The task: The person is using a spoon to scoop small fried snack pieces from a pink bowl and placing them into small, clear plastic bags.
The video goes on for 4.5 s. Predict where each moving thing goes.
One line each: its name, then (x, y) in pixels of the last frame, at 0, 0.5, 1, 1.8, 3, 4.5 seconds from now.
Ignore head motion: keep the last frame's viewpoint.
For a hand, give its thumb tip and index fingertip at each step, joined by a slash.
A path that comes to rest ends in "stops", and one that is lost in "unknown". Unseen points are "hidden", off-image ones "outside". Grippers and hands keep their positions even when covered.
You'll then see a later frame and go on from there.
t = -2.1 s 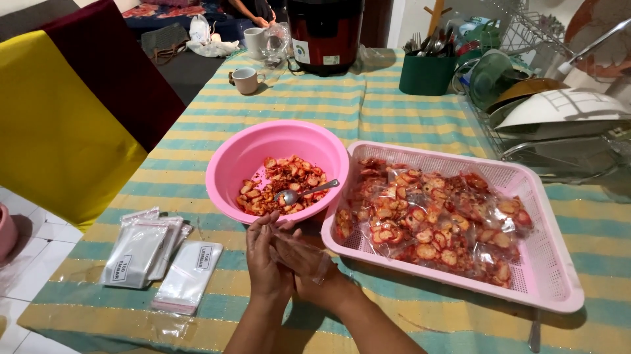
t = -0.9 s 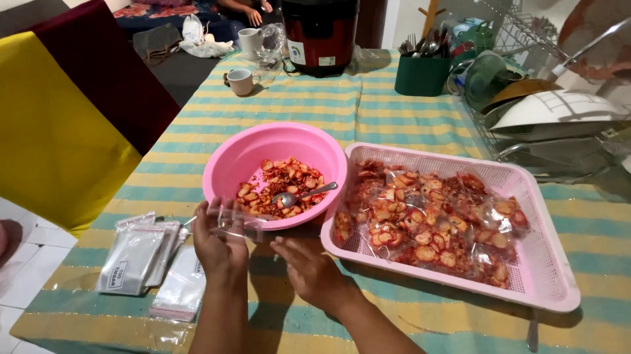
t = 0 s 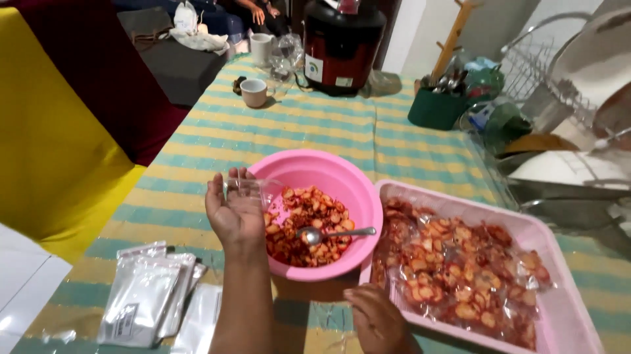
small clear plastic bag: (250, 193) (244, 182) (232, 186) (231, 186) (239, 187) (274, 183)
metal spoon: (333, 234) (333, 234) (324, 238) (295, 206) (301, 240) (322, 179)
left hand: (215, 183)/(217, 178) (212, 174)/(217, 167) (196, 179)/(205, 173) (196, 177)/(204, 172) (198, 176)/(207, 171) (238, 171)/(243, 167)
right hand: (355, 306)/(349, 294) (345, 239)/(338, 221) (351, 246)/(349, 247) (318, 214)/(312, 210) (317, 239)/(316, 241) (346, 170)/(346, 186)

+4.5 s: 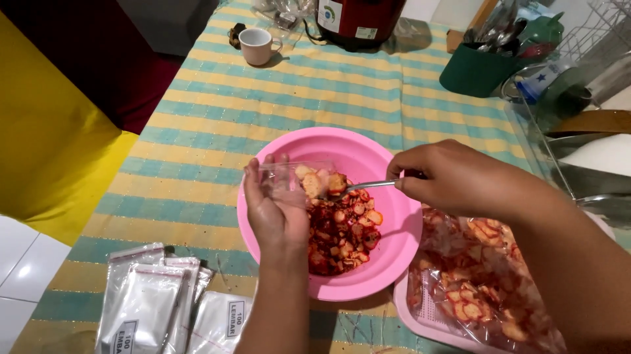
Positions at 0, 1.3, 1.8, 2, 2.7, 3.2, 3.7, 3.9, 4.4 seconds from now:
small clear plastic bag: (296, 184) (309, 161) (310, 163) (311, 163) (312, 164) (311, 163) (311, 164) (312, 164) (316, 163)
metal spoon: (363, 185) (400, 196) (386, 220) (381, 233) (362, 245) (360, 246) (386, 220) (411, 195) (414, 158)
left hand: (250, 170)/(255, 162) (269, 166)/(274, 156) (271, 167)/(275, 158) (272, 167)/(276, 157) (271, 167)/(276, 157) (272, 167)/(276, 157) (279, 168)/(274, 155) (280, 169)/(274, 155) (284, 170)/(278, 155)
right hand: (403, 181)/(399, 200) (437, 204)/(422, 198) (413, 221)/(408, 219) (408, 232)/(405, 231) (385, 244)/(385, 249) (385, 244)/(385, 248) (421, 220)/(413, 228) (460, 193)/(445, 194) (465, 159)/(458, 162)

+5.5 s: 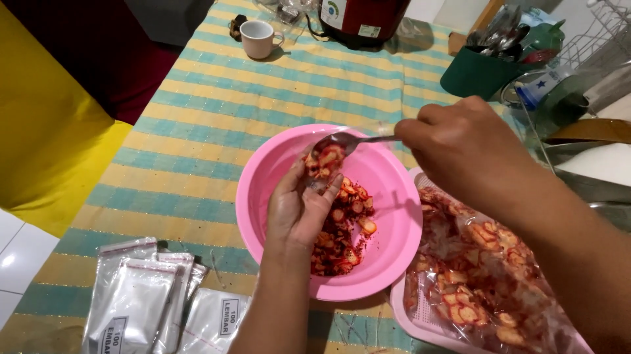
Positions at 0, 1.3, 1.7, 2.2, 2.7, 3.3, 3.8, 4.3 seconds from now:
small clear plastic bag: (330, 157) (325, 154) (322, 153) (319, 151) (318, 153) (308, 149) (300, 150) (301, 149)
metal spoon: (365, 140) (386, 135) (375, 138) (375, 135) (371, 138) (410, 126) (371, 217) (353, 231)
left hand: (302, 163)/(310, 152) (317, 170)/(300, 144) (319, 167)/(311, 147) (315, 166)/(309, 153) (290, 159)/(295, 152) (290, 158)/(290, 146) (280, 155)/(284, 152) (282, 155)/(286, 152)
right hand: (423, 133)/(418, 146) (436, 143)/(430, 136) (428, 147)/(417, 136) (428, 143)/(419, 139) (423, 150)/(414, 141) (454, 144)/(447, 135) (401, 224)/(398, 221) (373, 235)/(373, 235)

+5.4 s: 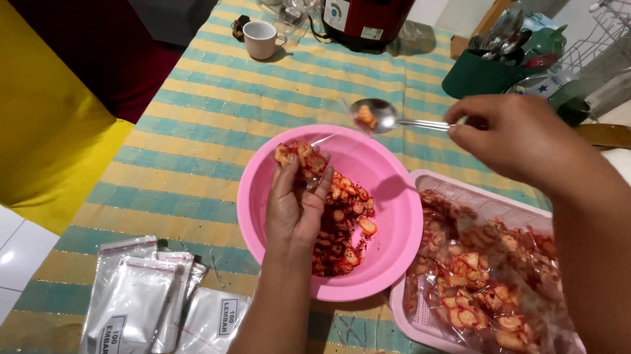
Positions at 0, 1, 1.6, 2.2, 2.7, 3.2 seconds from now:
small clear plastic bag: (310, 152) (306, 153) (307, 153) (315, 162) (355, 232) (330, 320)
metal spoon: (402, 122) (371, 223) (363, 230) (371, 230) stops
left hand: (296, 161)/(292, 149) (287, 155)/(289, 157) (288, 155)/(287, 155) (297, 167)/(291, 151) (331, 244)/(339, 226) (316, 326)/(318, 311)
right hand: (453, 128)/(446, 130) (393, 234)/(384, 227) (390, 264)/(383, 253) outside outside outside

